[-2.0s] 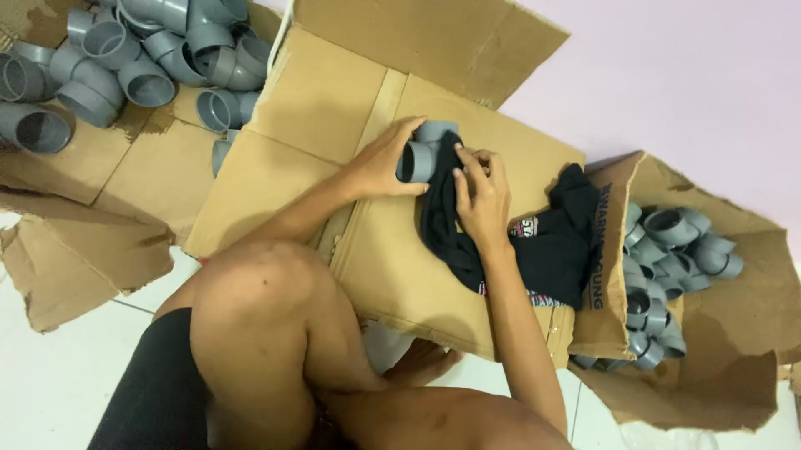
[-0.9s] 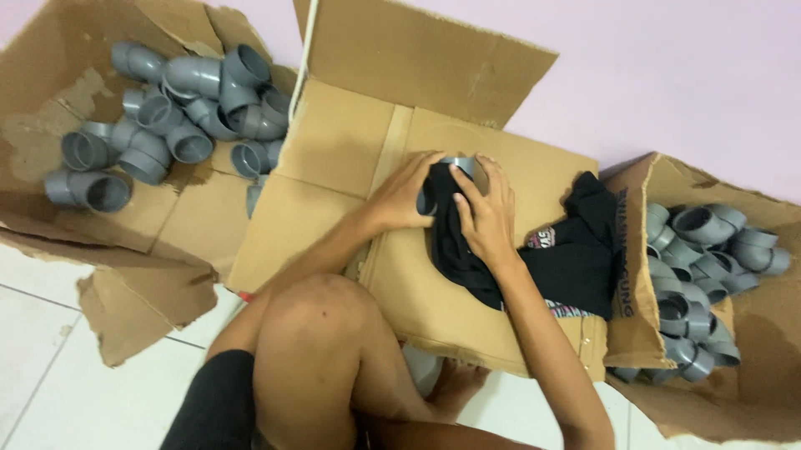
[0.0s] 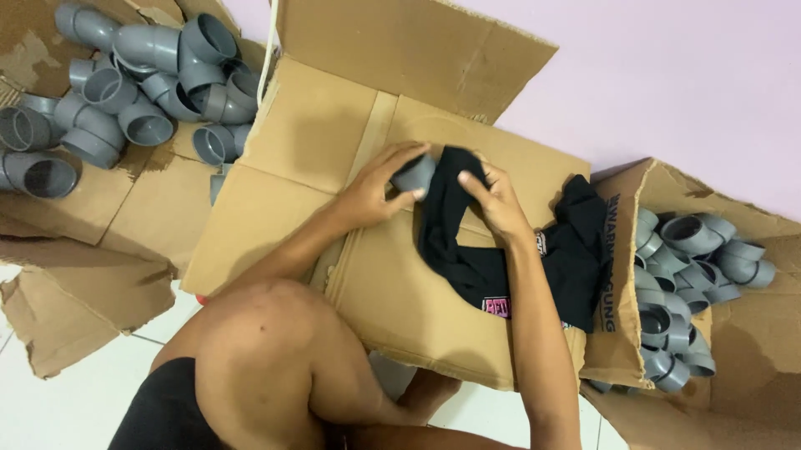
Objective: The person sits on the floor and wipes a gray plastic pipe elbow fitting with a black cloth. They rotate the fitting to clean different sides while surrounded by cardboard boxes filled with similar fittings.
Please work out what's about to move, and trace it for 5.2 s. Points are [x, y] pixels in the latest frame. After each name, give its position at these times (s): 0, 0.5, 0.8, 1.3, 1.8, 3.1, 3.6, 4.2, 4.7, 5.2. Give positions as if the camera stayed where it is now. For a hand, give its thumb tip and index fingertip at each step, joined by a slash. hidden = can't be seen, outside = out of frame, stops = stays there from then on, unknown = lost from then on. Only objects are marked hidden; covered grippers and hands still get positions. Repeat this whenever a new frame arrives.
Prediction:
gray plastic pipe elbow: [423, 174] [416, 161] [415, 175] [411, 182] [410, 184] [414, 187] [412, 193] stops
left hand: [422, 193]/[432, 145] [408, 155]/[401, 138] [421, 169]/[404, 155] [413, 154]/[384, 175] [411, 159]/[393, 165] [422, 220]/[406, 181] [421, 230]/[422, 160] [411, 227]/[411, 174] stops
right hand: [454, 161]/[454, 169] [433, 196]/[451, 192] [460, 177]/[466, 200] [448, 206]/[450, 203] [457, 199]/[456, 217] [423, 202]/[426, 192] [437, 203]/[430, 195] [415, 212]/[417, 181] [412, 216]/[411, 187] [416, 212]/[414, 187]

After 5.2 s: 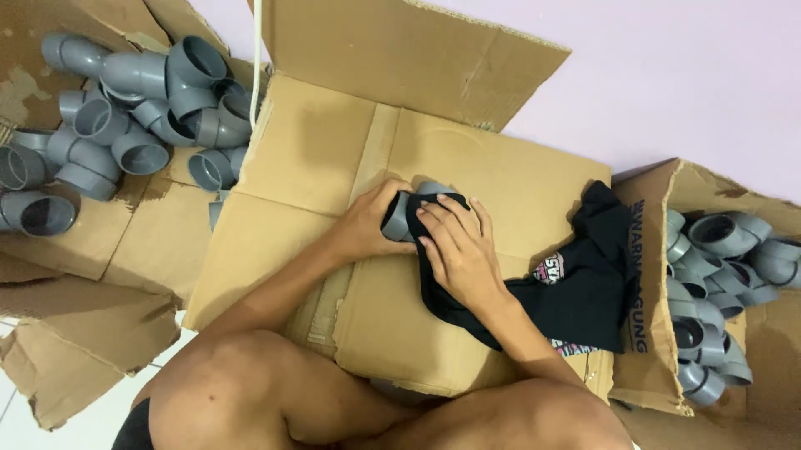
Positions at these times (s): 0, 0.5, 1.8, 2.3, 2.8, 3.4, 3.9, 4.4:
left hand: [421, 252]/[414, 192] [422, 261]/[425, 193] [425, 255]/[411, 191] [423, 245]/[401, 191] [421, 244]/[400, 190] [423, 243]/[401, 188] [421, 243]/[405, 186] [415, 235]/[407, 174]
right hand: [421, 235]/[417, 210] [437, 217]/[444, 192] [445, 222]/[446, 182] [429, 238]/[427, 194] [451, 223]/[456, 180] [460, 219]/[454, 187] [461, 209]/[454, 187] [458, 210]/[456, 212]

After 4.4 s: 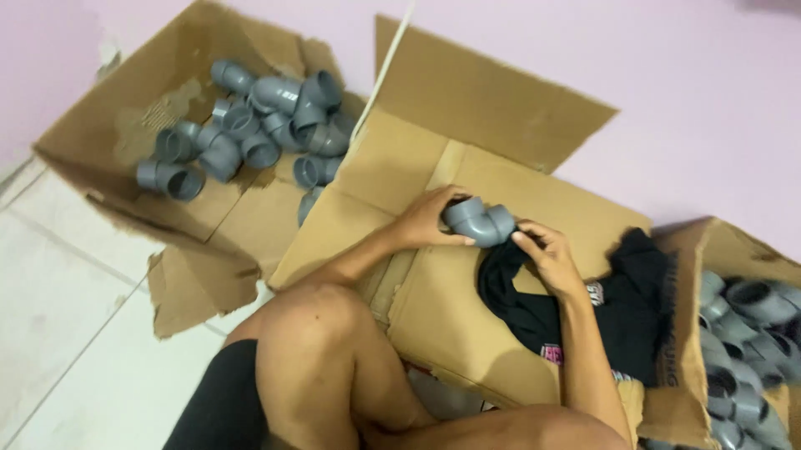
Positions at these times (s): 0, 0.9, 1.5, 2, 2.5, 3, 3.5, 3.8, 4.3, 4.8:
gray plastic pipe elbow: [478, 222] [497, 233] [487, 238] [483, 238] [481, 234] [484, 223] [484, 218] [476, 216] stops
black cloth with printed logos: [573, 310] [573, 298] [567, 309] [568, 313] [578, 306] [584, 297] [584, 291] [576, 281] [582, 278] [578, 284]
left hand: [471, 245]/[473, 194] [475, 278]/[474, 216] [463, 280]/[481, 217] [463, 258]/[455, 239] [470, 255]/[448, 235] [477, 255]/[483, 207] [485, 250]/[481, 202] [479, 250]/[475, 199] [480, 253]/[474, 201] [479, 256]/[470, 205]
right hand: [510, 232]/[509, 233] [537, 209]/[533, 225] [513, 233]/[517, 239] [505, 243]/[519, 231] [512, 220]/[514, 241] [533, 203]/[563, 201] [518, 215]/[520, 200] [497, 225]/[497, 195] stops

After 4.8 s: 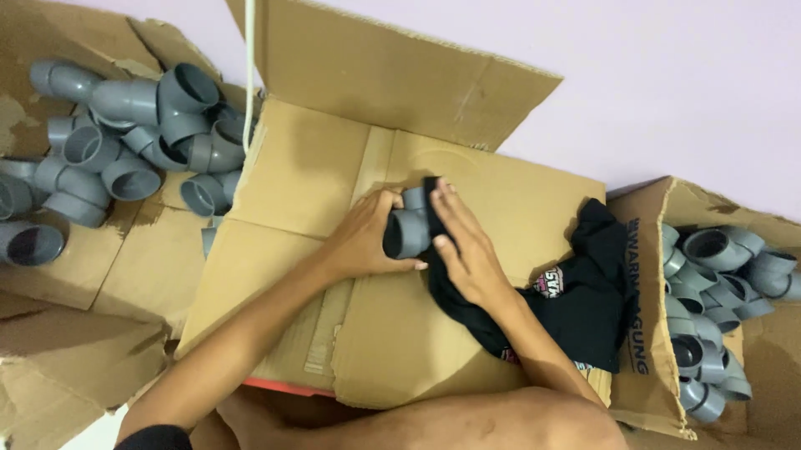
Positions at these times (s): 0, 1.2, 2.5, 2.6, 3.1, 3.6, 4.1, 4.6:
left hand: [421, 268]/[401, 208] [418, 281]/[418, 211] [419, 283]/[428, 195] [420, 284]/[430, 197] [417, 278]/[431, 202] [418, 276]/[430, 198] [415, 271]/[424, 188] [412, 273]/[421, 188]
right hand: [439, 235]/[431, 193] [438, 250]/[430, 216] [437, 230]/[433, 228] [438, 228]/[435, 217] [439, 230]/[432, 229] [442, 230]/[436, 224] [445, 230]/[437, 191] [435, 240]/[441, 187]

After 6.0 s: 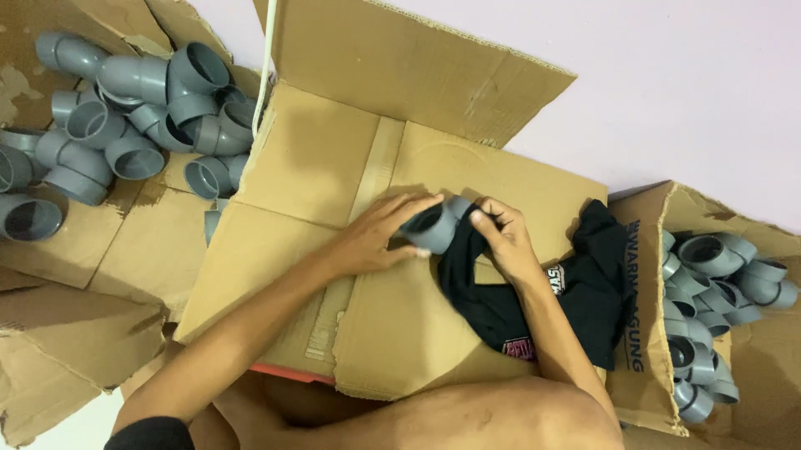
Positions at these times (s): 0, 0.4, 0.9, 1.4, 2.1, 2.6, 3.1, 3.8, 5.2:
gray plastic pipe elbow: [437, 225] [433, 214] [438, 206] [434, 224] [429, 218] [431, 222] [422, 216] [434, 226] [426, 214]
left hand: [428, 254]/[442, 198] [406, 216]/[406, 205] [412, 217]/[410, 211] [430, 262]/[433, 186] [423, 254]/[430, 197] [423, 258]/[432, 200] [423, 255]/[428, 194] [417, 251]/[448, 208] [426, 260]/[414, 199]
right hand: [473, 213]/[481, 231] [481, 214]/[483, 231] [496, 204]/[492, 223] [459, 218]/[487, 192] [436, 229]/[458, 201] [461, 214]/[461, 215] [438, 226]/[447, 211] [465, 215]/[480, 237] [462, 214]/[459, 181]

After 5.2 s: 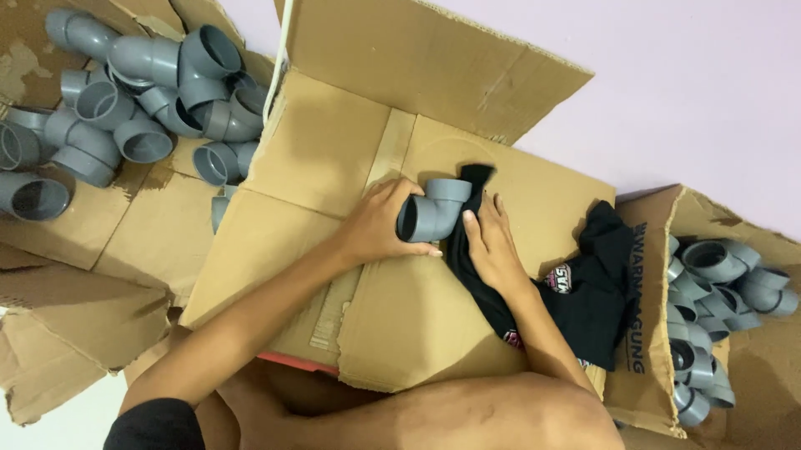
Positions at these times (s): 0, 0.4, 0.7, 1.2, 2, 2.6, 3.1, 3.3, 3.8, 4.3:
gray plastic pipe elbow: [432, 211] [426, 211] [426, 209] [434, 209] [425, 206] [424, 227] [427, 214] [429, 210] [432, 196] [435, 196]
left hand: [431, 257]/[421, 196] [436, 251]/[421, 190] [433, 252]/[425, 186] [428, 249]/[429, 188] [431, 258]/[417, 188] [428, 276]/[420, 211] [437, 256]/[421, 186] [437, 250]/[420, 184] [441, 236]/[424, 173] [442, 236]/[421, 176]
right hand: [468, 213]/[465, 180] [450, 228]/[441, 195] [438, 232]/[435, 201] [455, 218]/[456, 203] [444, 234]/[434, 201] [435, 251]/[424, 215] [446, 228]/[436, 198] [455, 220]/[444, 194] [461, 219]/[452, 190] [465, 222]/[459, 187]

